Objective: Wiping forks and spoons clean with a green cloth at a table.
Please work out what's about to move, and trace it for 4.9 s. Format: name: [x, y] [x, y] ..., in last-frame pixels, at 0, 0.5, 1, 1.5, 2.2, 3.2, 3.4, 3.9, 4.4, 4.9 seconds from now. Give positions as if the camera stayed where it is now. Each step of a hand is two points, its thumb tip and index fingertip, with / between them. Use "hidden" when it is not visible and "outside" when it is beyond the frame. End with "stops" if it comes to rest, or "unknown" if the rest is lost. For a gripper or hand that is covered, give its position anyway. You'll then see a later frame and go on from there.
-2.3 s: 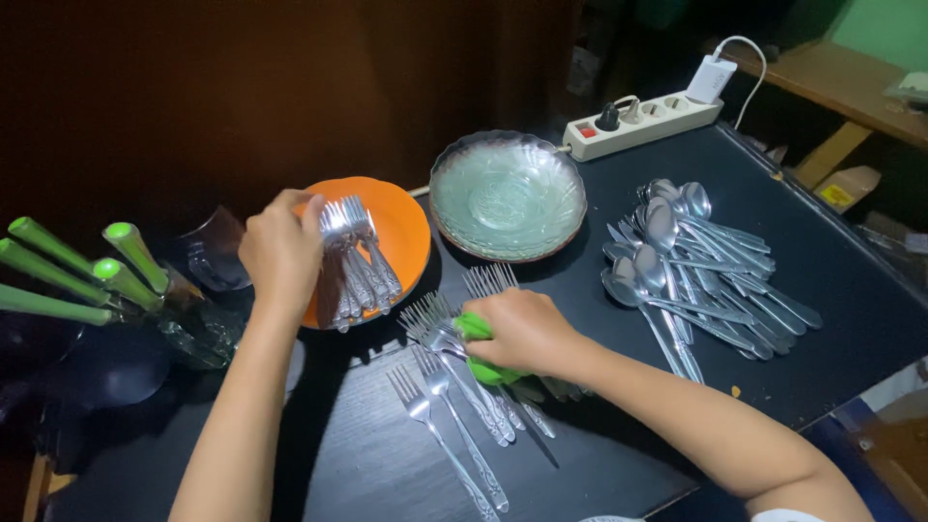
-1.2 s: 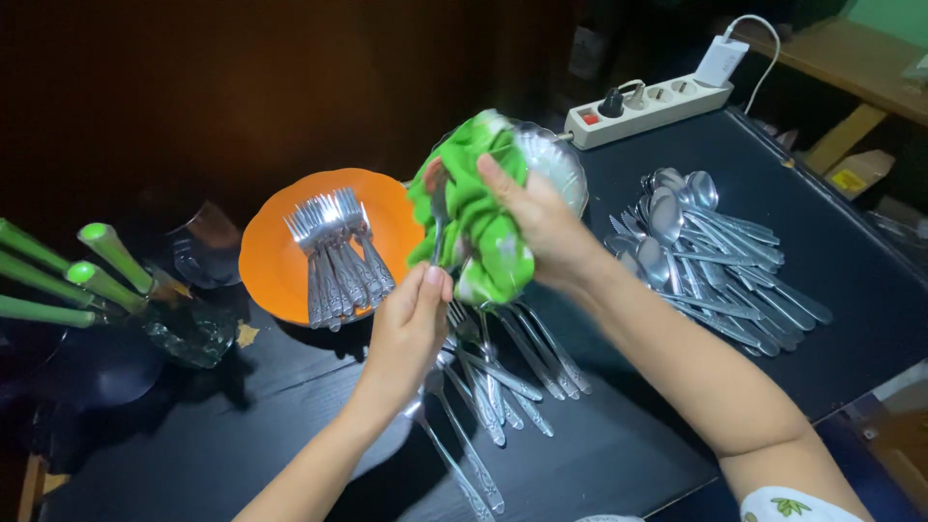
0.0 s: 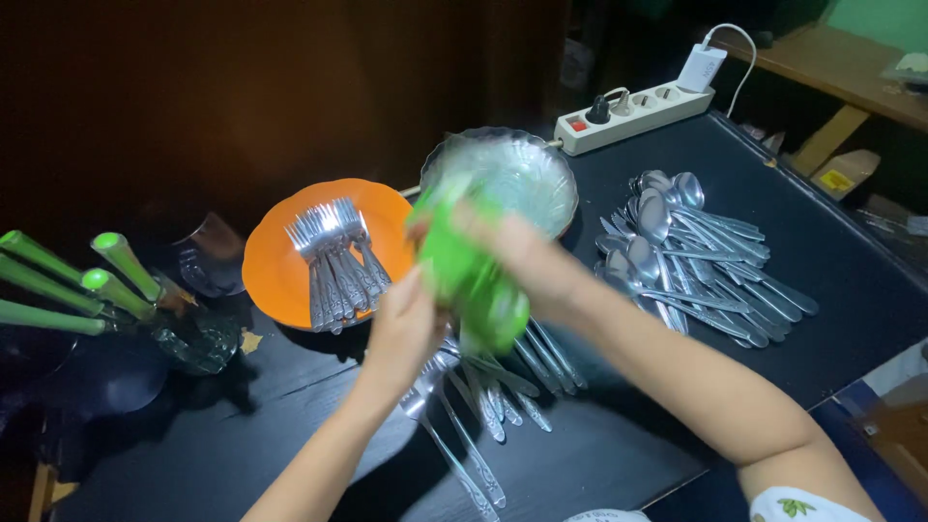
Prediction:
green cloth: [467, 264] [465, 342] [492, 353] [489, 359] [498, 302] [486, 262] [500, 245] [537, 223] [499, 307] [502, 342]
silver fork: [429, 268] [447, 271] [415, 230] [373, 256] hidden hidden hidden hidden hidden hidden
silver fork: hidden hidden hidden hidden [453, 252] [473, 276] [488, 276] [450, 255] [484, 266] [461, 268]
left hand: [433, 268]/[453, 301] [424, 196]/[430, 186] [359, 138]/[368, 134] [354, 190]/[353, 173] [472, 253]/[490, 279] [479, 285]/[481, 318] [486, 277]/[488, 316] [421, 236]/[455, 296] [469, 247]/[453, 194] [426, 200]/[444, 227]
right hand: [428, 205]/[417, 218] [435, 292]/[436, 302] [447, 309]/[452, 323] [478, 386]/[479, 356] [464, 288]/[460, 260] [469, 247]/[463, 235] [491, 233]/[496, 215] [545, 171]/[521, 190] [469, 264]/[473, 272] [459, 290]/[460, 302]

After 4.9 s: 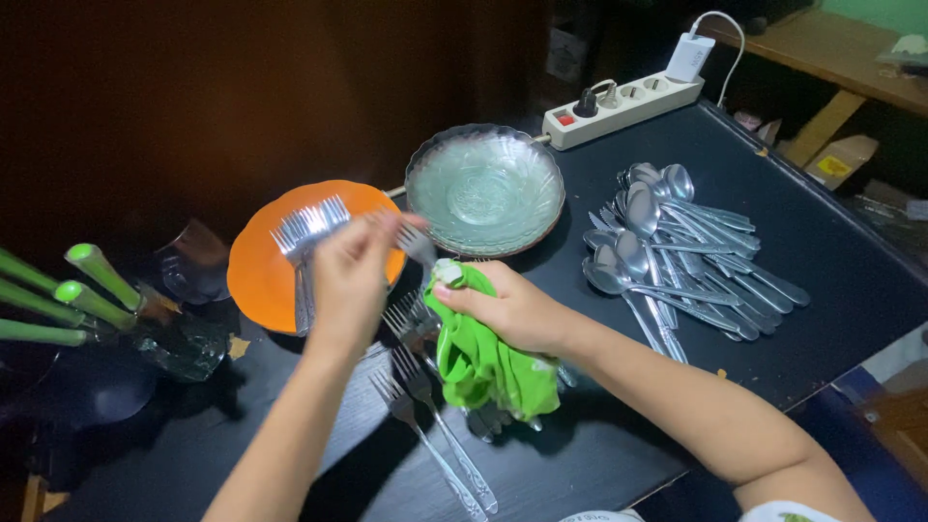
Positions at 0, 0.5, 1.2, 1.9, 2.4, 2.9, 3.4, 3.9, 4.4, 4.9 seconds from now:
green cloth: [486, 348] [569, 314] [557, 319] [476, 262] [508, 226] [554, 185] [500, 299] [496, 359] [523, 376] [524, 339]
silver fork: [441, 276] [341, 248] hidden hidden hidden hidden hidden hidden hidden hidden
silver fork: hidden hidden [488, 303] [466, 285] [478, 277] [469, 265] [495, 245] [453, 281] [321, 247] [336, 263]
left hand: [401, 208]/[421, 235] [328, 182]/[322, 180] [398, 249]/[402, 247] [464, 302]/[471, 329] [477, 303]/[482, 327] [461, 287]/[469, 320] [448, 232]/[430, 205] [427, 220]/[432, 213] [318, 158]/[319, 151] [320, 205]/[322, 194]
right hand: [440, 297]/[442, 310] [528, 287]/[534, 285] [508, 317]/[498, 312] [471, 237]/[459, 228] [503, 196]/[516, 168] [552, 151]/[551, 145] [490, 237]/[476, 236] [455, 291]/[444, 301] [460, 356]/[460, 356] [429, 369]/[413, 346]

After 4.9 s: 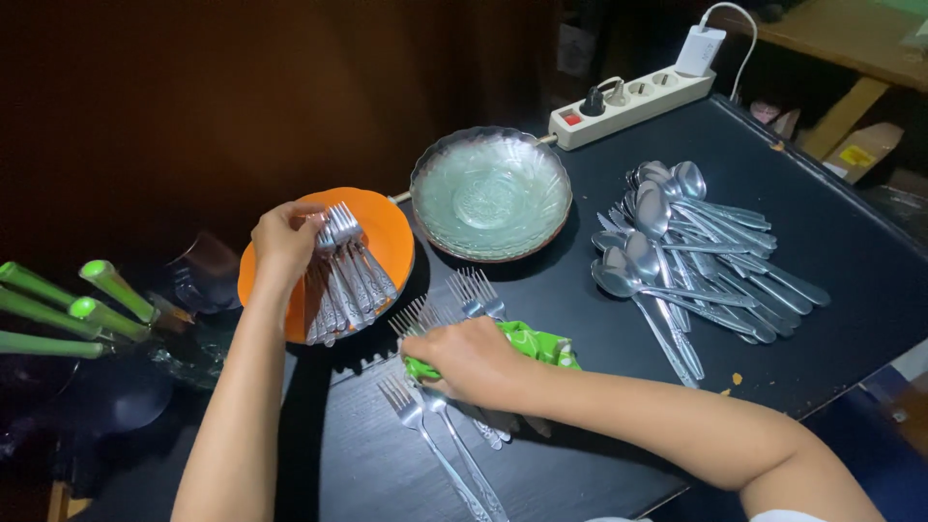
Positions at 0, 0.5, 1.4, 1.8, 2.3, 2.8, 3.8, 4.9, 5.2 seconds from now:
green cloth: [522, 348] [525, 253] [465, 295] [500, 265] [485, 334] [477, 381] [478, 435] [486, 277] [482, 279]
silver fork: [461, 445] [465, 278] [454, 303] [435, 273] [470, 286] [434, 294] [314, 271] hidden hidden
silver fork: [439, 455] [439, 455] [439, 455] [439, 455] [439, 455] [439, 455] [434, 455] [467, 310] [466, 307]
left hand: [318, 219]/[320, 208] [480, 290]/[499, 290] [470, 309]/[472, 338] [436, 267]/[445, 310] [437, 256]/[420, 207] [380, 231]/[395, 236] [282, 209]/[283, 209] [479, 321]/[488, 341] [484, 323]/[492, 341]
right hand: [427, 380]/[411, 357] [511, 200]/[508, 184] [461, 264]/[454, 242] [483, 206]/[460, 213] [447, 276]/[455, 302] [432, 310]/[440, 352] [397, 417]/[394, 398] [463, 248]/[467, 219] [476, 251]/[476, 232]

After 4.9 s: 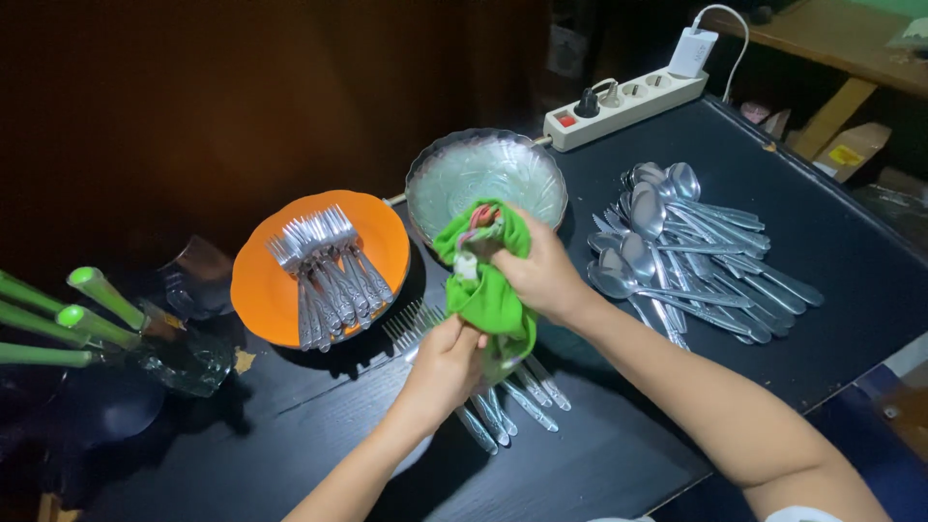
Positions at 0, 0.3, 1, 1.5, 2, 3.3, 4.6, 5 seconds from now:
green cloth: [487, 278] [483, 280] [546, 216] [506, 335] [521, 365] [507, 310] [506, 272] [472, 296]
silver fork: [467, 312] [466, 309] [456, 285] [483, 278] [452, 291] hidden hidden hidden
silver fork: hidden hidden hidden hidden hidden [470, 280] [481, 290] [483, 252]
left hand: [478, 322]/[487, 343] [483, 325]/[491, 342] [456, 291]/[475, 323] [451, 269]/[431, 211] [405, 225]/[405, 261] [487, 317]/[497, 321] [478, 303]/[477, 341] [490, 304]/[484, 337]
right hand: [464, 248]/[468, 219] [477, 252]/[477, 232] [562, 161]/[548, 155] [459, 268]/[461, 304] [452, 304]/[476, 343] [458, 270]/[475, 280] [505, 221]/[490, 214] [475, 263]/[467, 249]

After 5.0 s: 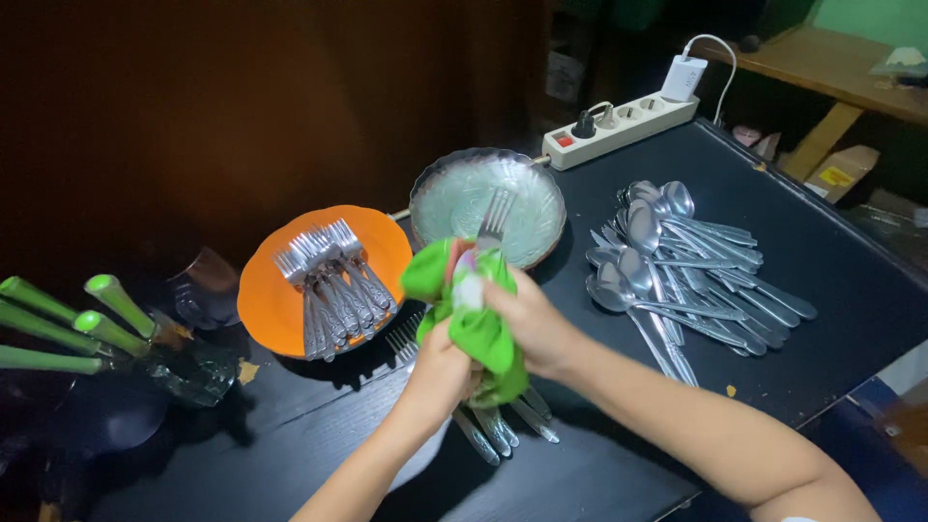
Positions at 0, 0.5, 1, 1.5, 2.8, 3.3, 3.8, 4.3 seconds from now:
green cloth: [468, 312] [486, 378] [522, 397] [548, 360] [495, 271] [506, 282] [555, 220] [508, 299]
silver fork: [478, 268] [466, 316] [437, 298] [316, 255] hidden hidden hidden hidden
silver fork: hidden hidden hidden hidden [483, 302] [488, 295] [503, 289] [501, 251]
left hand: [486, 319]/[479, 352] [448, 264]/[457, 280] [385, 246]/[403, 265] [251, 205]/[286, 209] [480, 323]/[496, 345] [483, 319]/[486, 348] [491, 319]/[496, 346] [463, 288]/[481, 291]
right hand: [471, 279]/[463, 266] [437, 330]/[449, 343] [453, 347]/[464, 362] [479, 327]/[488, 330] [497, 235]/[482, 226] [508, 227]/[490, 233] [577, 192]/[595, 176] [485, 238]/[491, 237]

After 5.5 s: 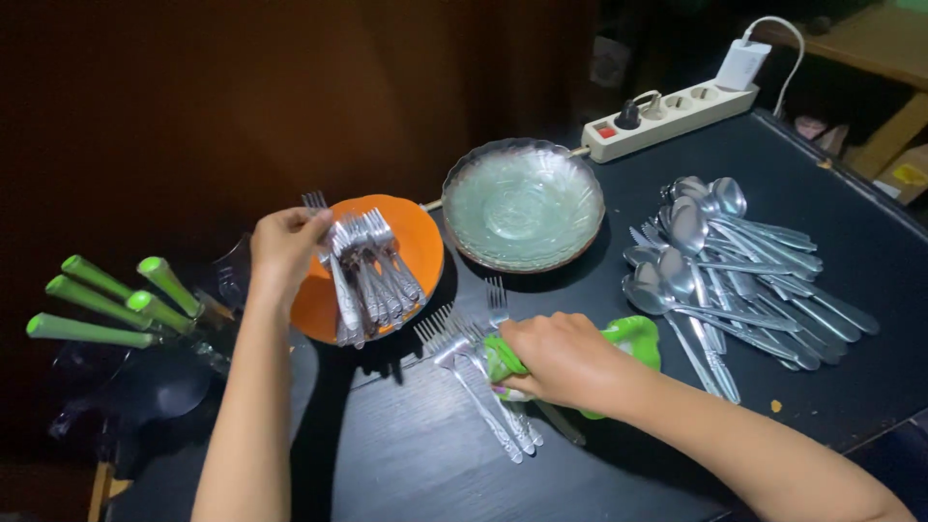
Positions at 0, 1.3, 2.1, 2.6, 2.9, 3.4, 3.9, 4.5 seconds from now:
green cloth: [580, 355] [574, 260] [582, 246] [609, 204] [537, 302] [545, 369] [547, 355] [553, 361]
silver fork: [528, 394] [533, 255] [559, 266] [531, 254] [546, 248] [498, 298] [506, 296] [335, 264]
left hand: [337, 215]/[328, 218] [521, 292]/[542, 287] [534, 303]/[519, 281] [516, 295]/[507, 281] [532, 327]/[528, 298] [443, 224]/[480, 228] [455, 239]/[491, 259] [322, 189]/[330, 192]
right hand: [503, 382]/[520, 356] [599, 182]/[573, 193] [574, 181]/[569, 179] [636, 158]/[604, 167] [532, 241]/[516, 239] [480, 318]/[503, 358] [486, 305]/[510, 329] [485, 315]/[490, 307]

